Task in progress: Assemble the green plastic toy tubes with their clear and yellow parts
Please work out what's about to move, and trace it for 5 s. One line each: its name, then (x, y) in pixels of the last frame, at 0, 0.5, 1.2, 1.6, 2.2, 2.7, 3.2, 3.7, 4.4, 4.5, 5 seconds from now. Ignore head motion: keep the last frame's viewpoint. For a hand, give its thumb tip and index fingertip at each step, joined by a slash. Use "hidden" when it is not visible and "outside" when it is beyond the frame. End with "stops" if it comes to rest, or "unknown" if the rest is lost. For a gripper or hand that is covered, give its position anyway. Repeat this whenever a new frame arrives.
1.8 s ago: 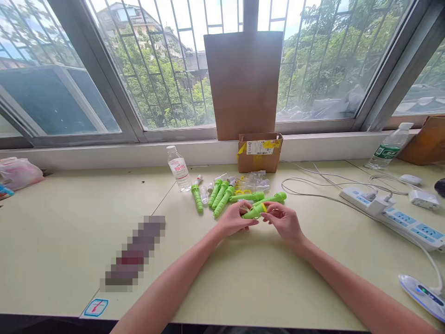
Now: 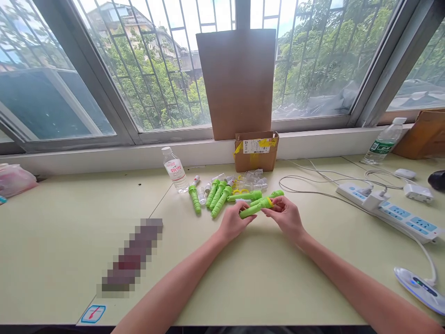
left hand: (257, 216)/(251, 211) (256, 214)/(247, 217) (256, 211)/(250, 214) (256, 213)/(250, 208) (253, 209)/(246, 210) (253, 207)/(246, 208) (254, 210)/(248, 210) (252, 207)/(246, 212) (251, 204)/(243, 210) (251, 204)/(242, 208) (249, 203)/(239, 211)

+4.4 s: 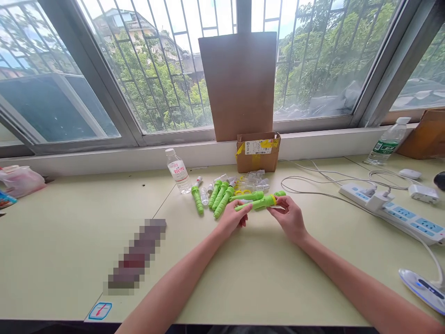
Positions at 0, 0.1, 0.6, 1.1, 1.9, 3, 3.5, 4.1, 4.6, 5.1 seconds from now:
left hand: (253, 205)/(246, 210) (253, 205)/(245, 208) (252, 204)/(242, 212) (251, 202)/(240, 214) (255, 209)/(247, 212) (258, 213)/(248, 210) (257, 213)/(247, 211) (254, 208)/(245, 213) stops

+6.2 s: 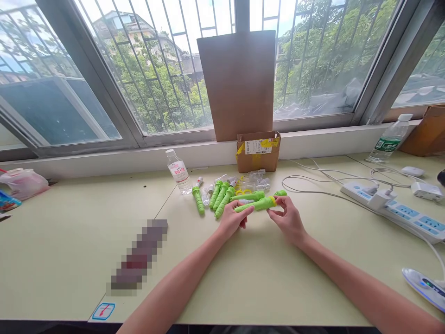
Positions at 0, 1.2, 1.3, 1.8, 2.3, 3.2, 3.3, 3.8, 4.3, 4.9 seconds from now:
left hand: (254, 207)/(245, 211) (258, 211)/(249, 207) (258, 210)/(248, 210) (257, 210)/(248, 213) (256, 208)/(246, 215) (253, 205)/(245, 214) (253, 205)/(245, 214) (259, 212)/(249, 213) (255, 207)/(248, 214) (257, 213)/(254, 206)

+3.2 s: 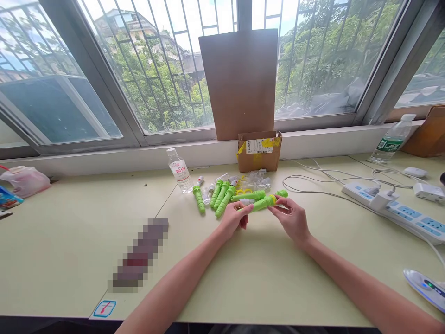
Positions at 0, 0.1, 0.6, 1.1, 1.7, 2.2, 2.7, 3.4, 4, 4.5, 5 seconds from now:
left hand: (254, 205)/(245, 214) (254, 205)/(246, 214) (260, 212)/(250, 213) (255, 207)/(249, 214) (258, 213)/(255, 206) (258, 211)/(254, 208) (256, 208)/(252, 209) (256, 206)/(252, 208) (258, 213)/(249, 215) (259, 213)/(249, 215) (259, 216)/(254, 209)

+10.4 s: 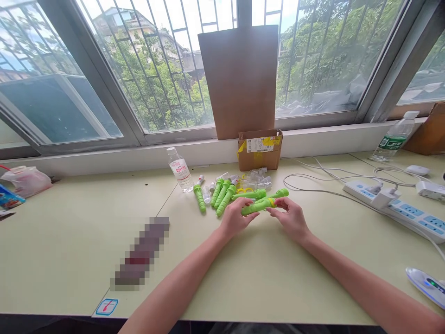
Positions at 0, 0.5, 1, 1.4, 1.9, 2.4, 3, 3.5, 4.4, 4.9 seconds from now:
left hand: (259, 213)/(254, 205) (259, 211)/(253, 209) (257, 208)/(253, 212) (260, 213)/(255, 212) (258, 208)/(254, 212) (260, 208)/(256, 209) (259, 209)/(252, 213) (257, 205)/(252, 215) (262, 212)/(255, 216) (257, 206)/(260, 219)

